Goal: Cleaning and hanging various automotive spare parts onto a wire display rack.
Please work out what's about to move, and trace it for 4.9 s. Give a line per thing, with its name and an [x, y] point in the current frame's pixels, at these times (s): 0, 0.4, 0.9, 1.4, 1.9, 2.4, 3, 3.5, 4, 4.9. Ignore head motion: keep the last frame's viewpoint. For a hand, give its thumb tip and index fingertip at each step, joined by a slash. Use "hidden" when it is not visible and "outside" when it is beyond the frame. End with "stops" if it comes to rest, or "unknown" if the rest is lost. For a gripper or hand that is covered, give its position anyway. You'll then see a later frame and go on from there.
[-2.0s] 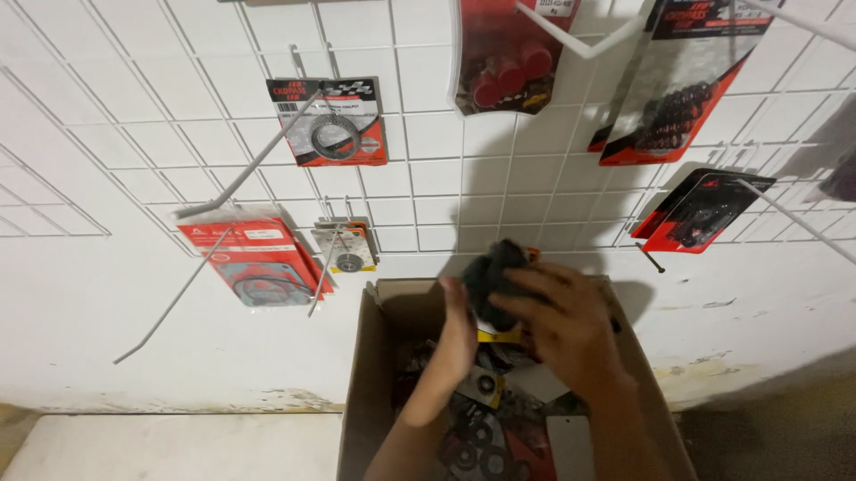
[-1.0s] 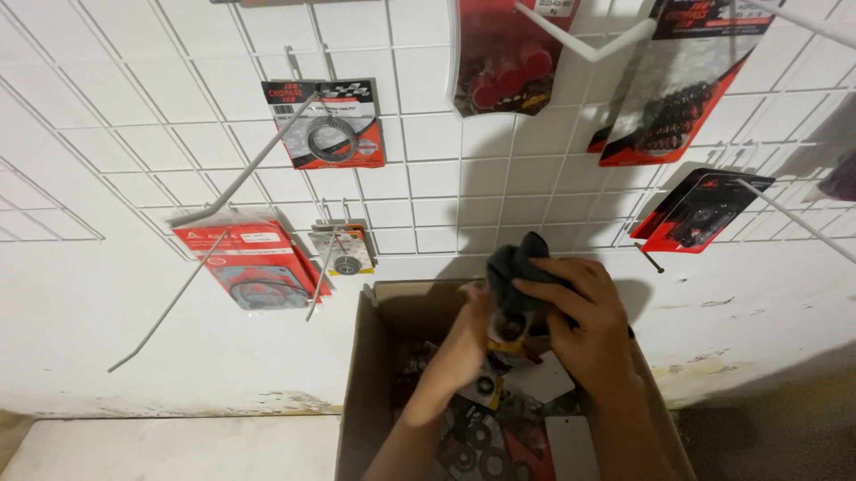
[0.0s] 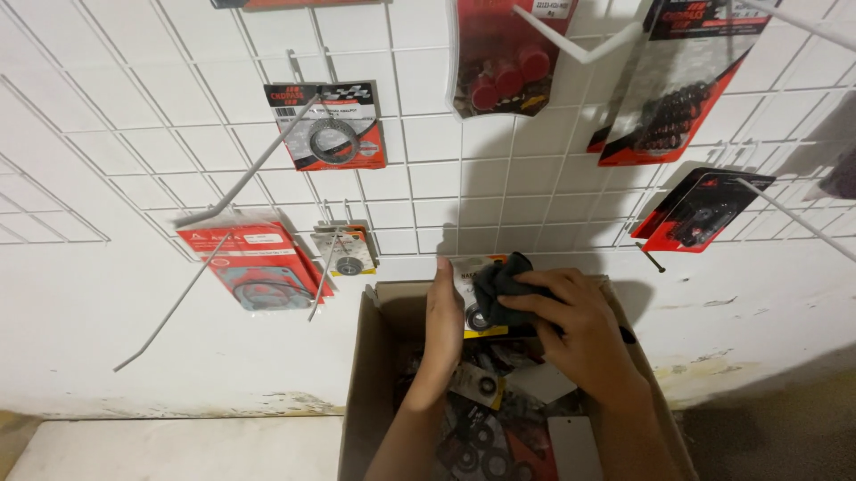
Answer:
white and yellow bearing package: [479, 297] [490, 299] [494, 301] [497, 311] [482, 299] [459, 281] [449, 283] [444, 285] [437, 282] [475, 300]
dark grey cleaning cloth: [506, 289] [496, 286] [522, 271] [498, 284] [507, 287] [502, 297] [483, 312] [483, 332] [515, 307] [501, 328]
left hand: [438, 264]/[466, 295] [455, 267]/[460, 255] [460, 266]/[461, 256] [455, 266]/[490, 272] [437, 248]/[456, 245] [424, 256]/[463, 243] [403, 278]/[441, 243] [420, 303]/[425, 252] [404, 290]/[418, 242] [441, 280]/[494, 263]
right hand: [543, 329]/[505, 302] [509, 310]/[496, 276] [524, 300]/[509, 266] [518, 305]/[493, 282] [537, 308]/[507, 295] [519, 323]/[501, 295] [502, 349]/[480, 317] [488, 355]/[480, 327] [519, 323]/[513, 294] [520, 359]/[501, 327]

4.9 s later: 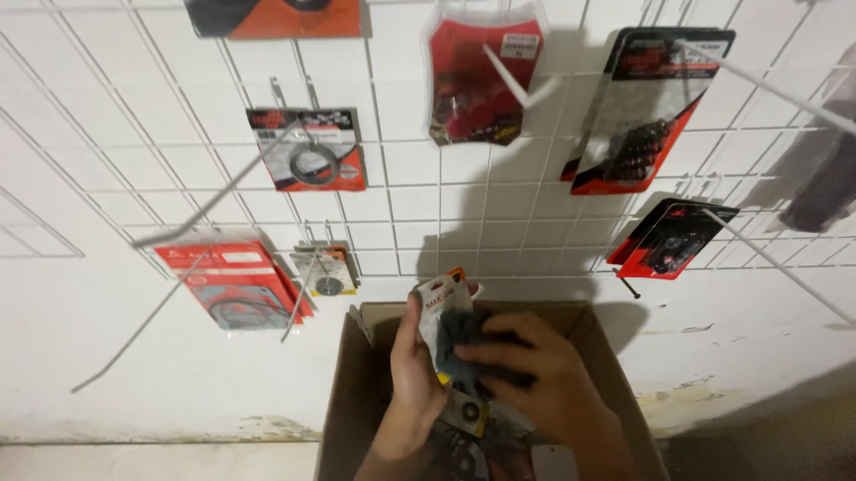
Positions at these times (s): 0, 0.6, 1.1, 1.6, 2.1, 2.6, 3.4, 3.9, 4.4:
white and yellow bearing package: [447, 321] [482, 322] [473, 331] [494, 340] [501, 353] [502, 346] [500, 340] [511, 319] [488, 341]
dark grey cleaning cloth: [471, 349] [481, 362] [515, 349] [523, 331] [498, 339] [519, 335] [537, 325] [553, 321] [495, 340]
left hand: [413, 301]/[466, 284] [442, 301]/[498, 296] [436, 296]/[485, 283] [463, 303]/[509, 298] [466, 304]/[518, 310] [459, 304]/[493, 305] [456, 301]/[494, 303] [470, 305]/[462, 300] [487, 337]/[490, 305]
right hand: [490, 380]/[470, 347] [501, 395]/[481, 365] [532, 383]/[510, 349] [525, 363]/[515, 324] [530, 354]/[495, 341] [551, 352]/[519, 336] [555, 346]/[536, 323] [514, 337]/[548, 295] [500, 368]/[498, 326]

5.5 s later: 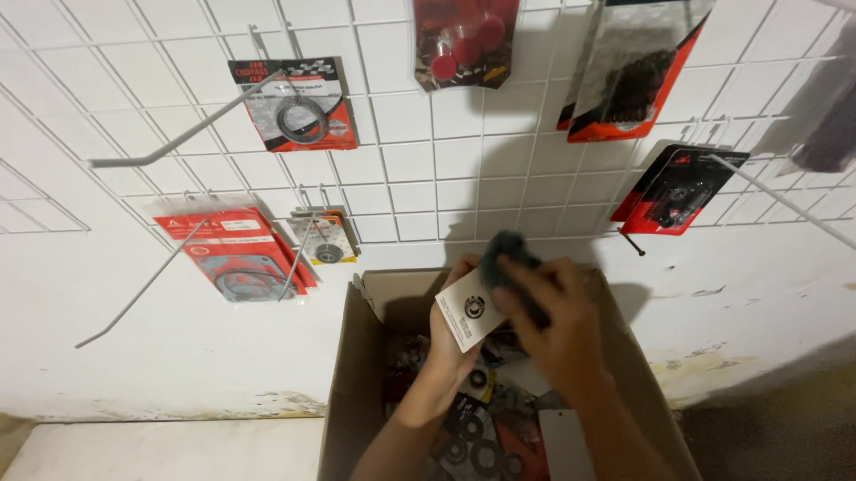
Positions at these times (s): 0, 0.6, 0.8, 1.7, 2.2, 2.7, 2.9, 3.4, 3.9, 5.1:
white and yellow bearing package: [476, 302] [475, 299] [473, 299] [480, 305] [484, 296] [489, 296] [499, 281] [473, 286] [458, 283] [515, 301]
dark grey cleaning cloth: [510, 267] [521, 289] [517, 298] [498, 293] [517, 261] [522, 258] [460, 302] [481, 286] [501, 277] [487, 294]
left hand: [474, 282]/[489, 262] [470, 283]/[487, 265] [467, 287]/[481, 265] [479, 286]/[492, 266] [460, 266]/[487, 268] [467, 263]/[493, 266] [467, 262]/[491, 264] [461, 270]/[478, 258] [455, 272]/[470, 251] [497, 290]/[502, 269]
right hand: [496, 303]/[496, 271] [527, 332]/[485, 294] [524, 342]/[482, 312] [505, 325]/[496, 277] [510, 286]/[505, 252] [515, 286]/[506, 244] [472, 323]/[458, 291] [489, 314]/[481, 274] [498, 310]/[493, 278] [487, 325]/[481, 290]

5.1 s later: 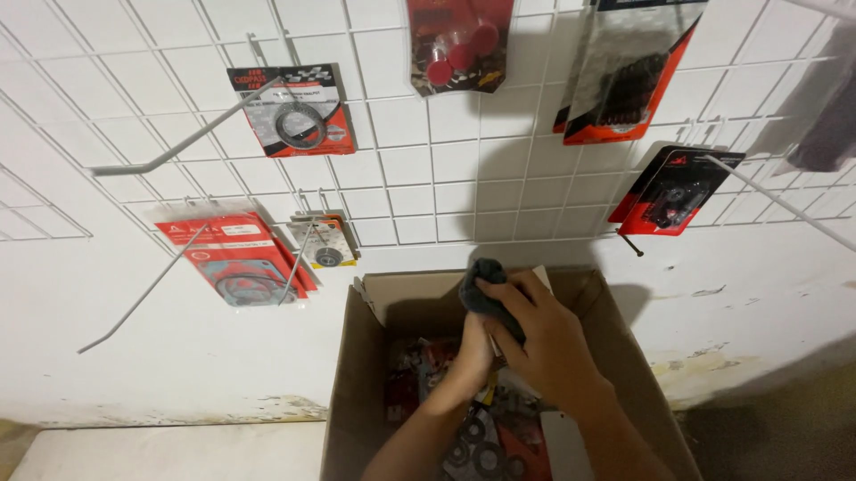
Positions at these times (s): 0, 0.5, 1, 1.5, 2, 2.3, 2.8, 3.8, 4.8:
white and yellow bearing package: [515, 302] [509, 285] [516, 291] [513, 284] [488, 294] [515, 282] [487, 272] [469, 278] [492, 282]
dark grey cleaning cloth: [487, 295] [480, 306] [468, 318] [478, 300] [497, 284] [479, 306] [478, 318] [519, 290] [570, 256]
left hand: [497, 291]/[502, 271] [487, 284]/[496, 264] [482, 273]/[504, 256] [480, 269]/[504, 266] [480, 272]/[502, 257] [483, 278]/[506, 260] [466, 269]/[481, 253] [456, 264]/[478, 250] [466, 265]/[486, 250]
right hand: [488, 327]/[481, 292] [490, 343]/[471, 308] [473, 332]/[462, 301] [492, 325]/[481, 286] [502, 316]/[494, 278] [492, 337]/[480, 296] [492, 348]/[476, 313] [516, 322]/[508, 289] [550, 255]/[582, 214]

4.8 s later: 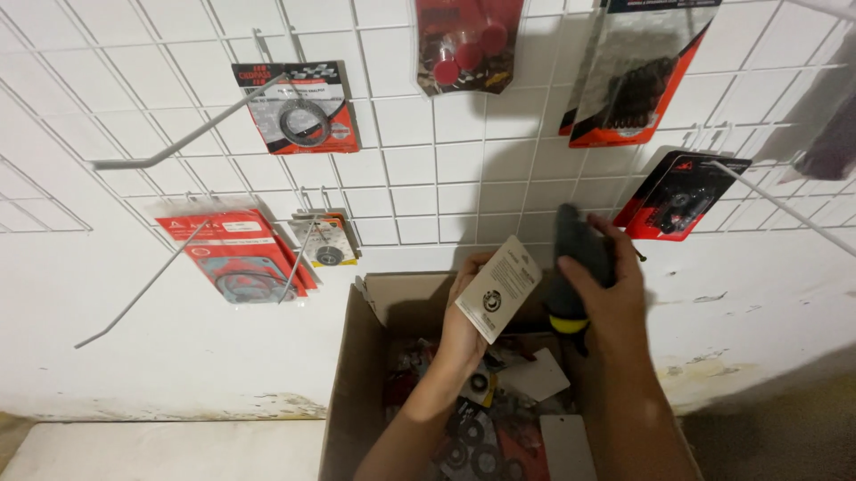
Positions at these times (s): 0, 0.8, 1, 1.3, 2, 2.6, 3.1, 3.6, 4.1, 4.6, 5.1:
white and yellow bearing package: [499, 289] [492, 301] [494, 288] [494, 310] [491, 307] [495, 313] [511, 288] [508, 285] [508, 285] [478, 310] [487, 306]
dark grey cleaning cloth: [578, 265] [516, 278] [487, 286] [522, 273] [482, 290] [516, 268] [454, 312] [464, 300] [459, 307] [491, 285] [512, 270]
left hand: [473, 271]/[493, 256] [475, 276]/[493, 255] [478, 279]/[493, 260] [487, 281]/[507, 269] [478, 281]/[489, 267] [481, 287]/[495, 276] [477, 287]/[490, 274] [472, 284]/[488, 273] [472, 281]/[492, 272] stops
right hand: [558, 263]/[590, 223] [517, 285]/[525, 237] [486, 317]/[487, 264] [509, 286]/[514, 242] [483, 308]/[475, 268] [505, 288]/[497, 250] [447, 337]/[448, 293] [467, 323]/[464, 283] [461, 330]/[459, 291] [489, 299]/[482, 266] [505, 286]/[499, 253]

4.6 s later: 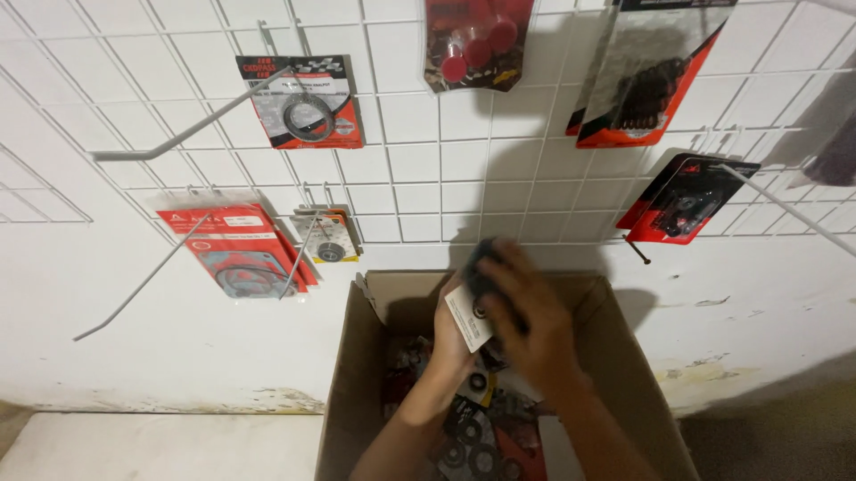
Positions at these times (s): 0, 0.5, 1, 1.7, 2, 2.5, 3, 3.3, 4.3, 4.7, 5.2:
white and yellow bearing package: [475, 306] [484, 302] [489, 304] [500, 290] [486, 301] [503, 279] [482, 301] [506, 280] [489, 256] [466, 251] [470, 258]
dark grey cleaning cloth: [488, 281] [510, 266] [524, 266] [471, 298] [481, 286] [464, 298] [471, 287] [462, 296] [477, 299] [480, 308] [523, 301]
left hand: [465, 272]/[489, 267] [471, 273]/[496, 268] [480, 277]/[503, 269] [474, 272]/[500, 269] [474, 275]/[502, 269] [474, 272]/[496, 271] [472, 275]/[494, 270] [473, 277]/[493, 267] [465, 287]/[485, 258] [463, 318]/[477, 260] [490, 276]/[424, 242]
right hand: [486, 294]/[479, 261] [502, 282]/[497, 248] [513, 284]/[516, 248] [472, 316]/[464, 277] [474, 306]/[469, 269] [463, 315]/[457, 279] [473, 312]/[472, 272] [460, 324]/[460, 283] [464, 330]/[474, 284] [445, 346]/[474, 284] [513, 292]/[523, 262]

